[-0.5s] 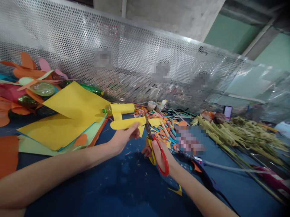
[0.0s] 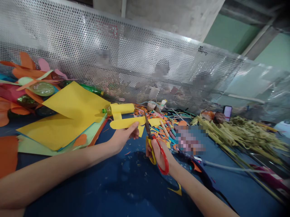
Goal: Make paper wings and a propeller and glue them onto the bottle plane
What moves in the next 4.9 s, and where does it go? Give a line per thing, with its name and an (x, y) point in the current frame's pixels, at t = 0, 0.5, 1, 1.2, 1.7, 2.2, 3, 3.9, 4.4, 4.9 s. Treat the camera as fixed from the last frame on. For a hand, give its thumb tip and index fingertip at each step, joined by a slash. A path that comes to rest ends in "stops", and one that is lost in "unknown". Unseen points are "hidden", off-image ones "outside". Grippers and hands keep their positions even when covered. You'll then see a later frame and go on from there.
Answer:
red and yellow scissors: (153, 144) (153, 143) (152, 142) (152, 142) (152, 142) (152, 142) (152, 143) (151, 143) (146, 149) (147, 154)
rounded yellow paper strip: (128, 122) (127, 121) (127, 116) (128, 114) (128, 110) (129, 110) (132, 111) (132, 112) (135, 122) (142, 131)
left hand: (138, 123)/(138, 132) (138, 122)/(138, 129) (138, 120)/(136, 126) (136, 118)/(135, 126) (136, 117)/(134, 124) (135, 116)/(133, 122) (139, 119)/(140, 125) (138, 120)/(139, 124) (138, 130)/(139, 125) (143, 132)/(145, 133)

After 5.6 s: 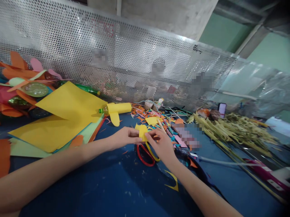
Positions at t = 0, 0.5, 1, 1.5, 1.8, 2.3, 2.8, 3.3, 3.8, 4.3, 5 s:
left hand: (144, 141)/(147, 140) (144, 142)/(146, 141) (142, 140)/(142, 142) (141, 139)/(141, 141) (141, 138)/(141, 141) (141, 139)/(141, 141) (140, 139)/(140, 141) (141, 138)/(138, 142) (140, 137)/(139, 141) (141, 138)/(141, 134) (141, 141)/(142, 138)
right hand: (146, 133)/(148, 137) (147, 132)/(147, 134) (147, 132)/(148, 134) (140, 139)/(144, 140) (142, 138)/(145, 141) (141, 138)/(144, 144) (141, 138)/(143, 144) (142, 138)/(143, 143) (143, 137)/(143, 141) (142, 138)/(142, 139) (143, 138)/(143, 133)

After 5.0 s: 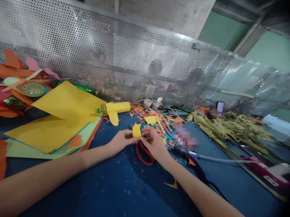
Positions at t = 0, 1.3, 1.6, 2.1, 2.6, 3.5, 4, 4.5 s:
rounded yellow paper strip: (137, 131) (137, 134) (137, 135) (138, 136) (138, 137) (137, 138) (138, 133) (141, 131)
left hand: (140, 140)/(141, 137) (138, 143)/(142, 139) (137, 144)/(141, 140) (138, 145)/(142, 142) (138, 145)/(142, 142) (139, 145)/(142, 142) (140, 141)/(142, 138) (139, 137)/(137, 131)

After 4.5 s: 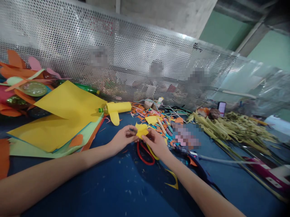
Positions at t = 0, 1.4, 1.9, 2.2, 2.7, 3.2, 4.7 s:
rounded yellow paper strip: (142, 131) (142, 134) (142, 132) (141, 137) (142, 133) stops
left hand: (140, 137)/(138, 131) (141, 138)/(140, 135) (140, 136)/(140, 134) (140, 137)/(140, 134) (140, 137)/(140, 134) (139, 137)/(139, 135) (140, 137)/(140, 139)

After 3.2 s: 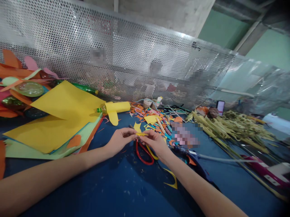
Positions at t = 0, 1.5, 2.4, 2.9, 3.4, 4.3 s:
red and yellow scissors: (143, 149) (143, 149) (143, 149) (142, 146) (141, 142) (148, 133)
rounded yellow paper strip: (141, 134) (142, 135) (141, 130) (130, 119) (121, 125) (118, 129)
notched yellow paper piece: (137, 127) (137, 127) (137, 127) (137, 127) (137, 127) (128, 136)
left hand: (138, 137)/(138, 135) (139, 137)/(138, 139) (138, 136)/(138, 133) (131, 127)/(129, 125) (121, 130)/(120, 132) (114, 130)/(115, 127)
right hand: (140, 137)/(141, 135) (141, 138)/(142, 140) (143, 135)/(143, 136) (144, 143)/(148, 137) (144, 143)/(142, 138) (134, 147)/(130, 142)

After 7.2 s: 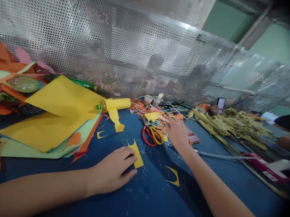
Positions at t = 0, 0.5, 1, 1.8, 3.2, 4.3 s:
pink pen: hidden hidden hidden (151, 125) (143, 149) (141, 150)
left hand: (136, 171)/(140, 163) (135, 171)/(139, 163) (134, 173)/(139, 164) (132, 161)/(137, 150) (135, 154)/(140, 159) (133, 152)/(132, 159)
right hand: (166, 121)/(165, 118) (169, 126)/(170, 127) (169, 124)/(168, 121) (159, 120)/(158, 126) (135, 147)/(139, 148) (134, 152)/(140, 150)

